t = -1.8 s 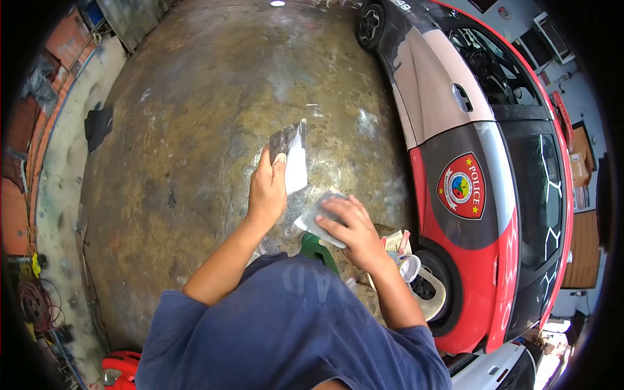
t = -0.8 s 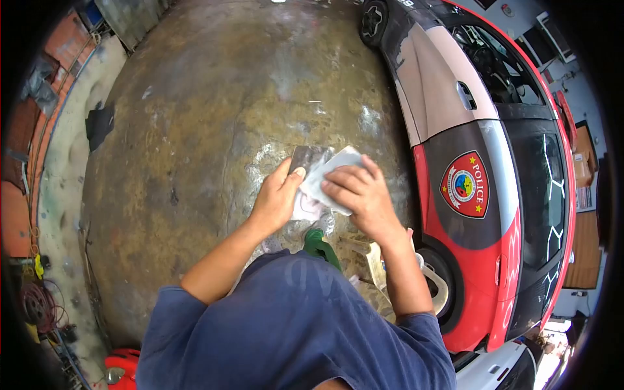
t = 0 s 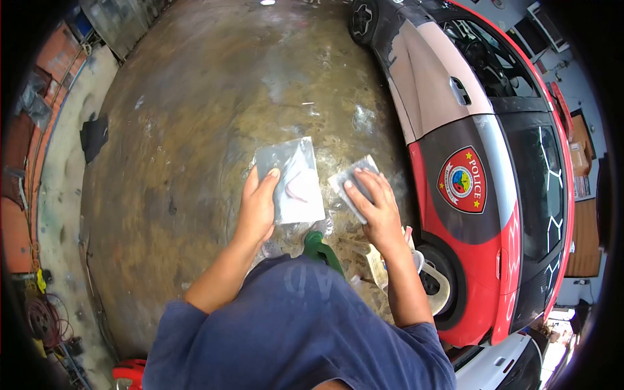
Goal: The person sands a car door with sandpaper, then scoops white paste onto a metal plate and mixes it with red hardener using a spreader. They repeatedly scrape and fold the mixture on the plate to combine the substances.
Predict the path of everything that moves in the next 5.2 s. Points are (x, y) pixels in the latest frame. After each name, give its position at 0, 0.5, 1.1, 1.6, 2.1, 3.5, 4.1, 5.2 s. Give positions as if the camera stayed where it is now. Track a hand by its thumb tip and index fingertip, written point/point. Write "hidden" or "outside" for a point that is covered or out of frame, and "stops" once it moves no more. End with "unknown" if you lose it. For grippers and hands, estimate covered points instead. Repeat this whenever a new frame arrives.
metal mixing plate with paste: (291, 181) (312, 197) (289, 182) (283, 183) (295, 183) (300, 184) (297, 192) (283, 152)
flat metal spreader: (357, 188) (347, 183) (320, 213) (338, 193) (313, 216) (317, 215) (340, 196) (332, 210)
left hand: (277, 172)/(280, 159) (298, 182)/(305, 173) (273, 171)/(280, 163) (268, 172)/(274, 162) (286, 175)/(287, 156) (291, 178)/(291, 168) (284, 182)/(288, 175) (273, 156)/(273, 145)
right hand: (362, 205)/(346, 184) (356, 206)/(338, 192) (328, 240)/(307, 226) (345, 215)/(325, 204) (323, 240)/(304, 232) (327, 238)/(307, 229) (349, 220)/(329, 202) (344, 233)/(325, 214)

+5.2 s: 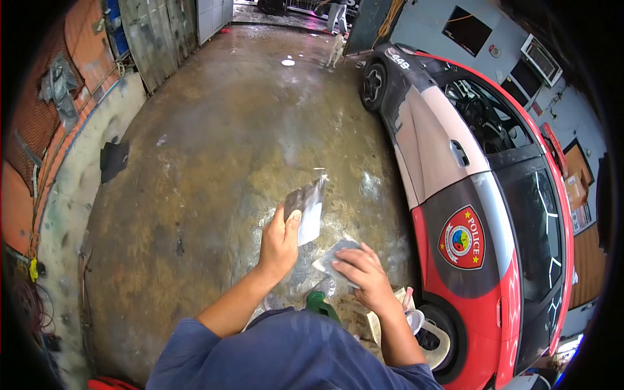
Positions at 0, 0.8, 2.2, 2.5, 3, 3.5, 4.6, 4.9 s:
metal mixing plate with paste: (305, 213) (319, 255) (281, 246) (295, 244) (343, 189) (343, 142) (351, 52) (352, 37)
flat metal spreader: (340, 262) (363, 243) (366, 278) (369, 259) (372, 234) (373, 215) (355, 59) (359, 55)
left hand: (298, 215)/(298, 206) (310, 240)/(317, 237) (255, 236)/(270, 233) (269, 230)/(286, 228) (322, 172)/(334, 175) (333, 133)/(336, 137) (350, 48)/(344, 52) (351, 34)/(345, 37)
right hand: (350, 281)/(335, 264) (360, 258)/(366, 239) (372, 291)/(368, 276) (360, 327)/(360, 320) (375, 296)/(375, 290) (377, 221)/(375, 216) (360, 66)/(353, 57) (367, 61)/(358, 53)

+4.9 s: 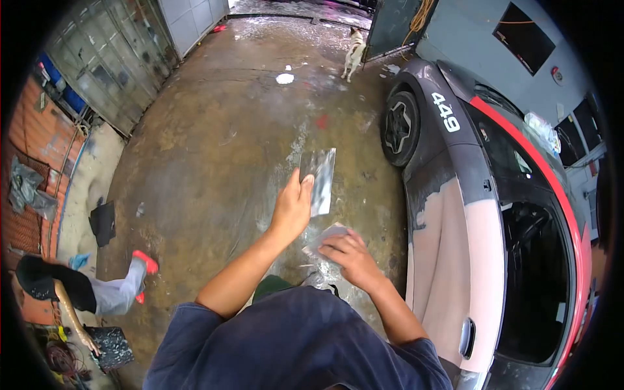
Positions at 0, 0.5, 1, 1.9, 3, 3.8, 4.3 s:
metal mixing plate with paste: (317, 181) (305, 169) (287, 151) (281, 182) (301, 154) (289, 138) (335, 117)
flat metal spreader: (329, 246) (324, 196) (331, 181) (319, 223) (279, 176) (319, 233) (376, 194)
left hand: (311, 180)/(301, 174) (297, 159)/(303, 161) (283, 133)/(296, 142) (289, 164)/(298, 175) (299, 144)/(302, 151) (281, 119)/(293, 128) (330, 106)/(337, 111)
right hand: (346, 262)/(324, 250) (329, 212)/(318, 183) (343, 176)/(350, 177) (325, 225)/(342, 225) (269, 196)/(267, 174) (305, 250)/(320, 224) (363, 204)/(384, 189)

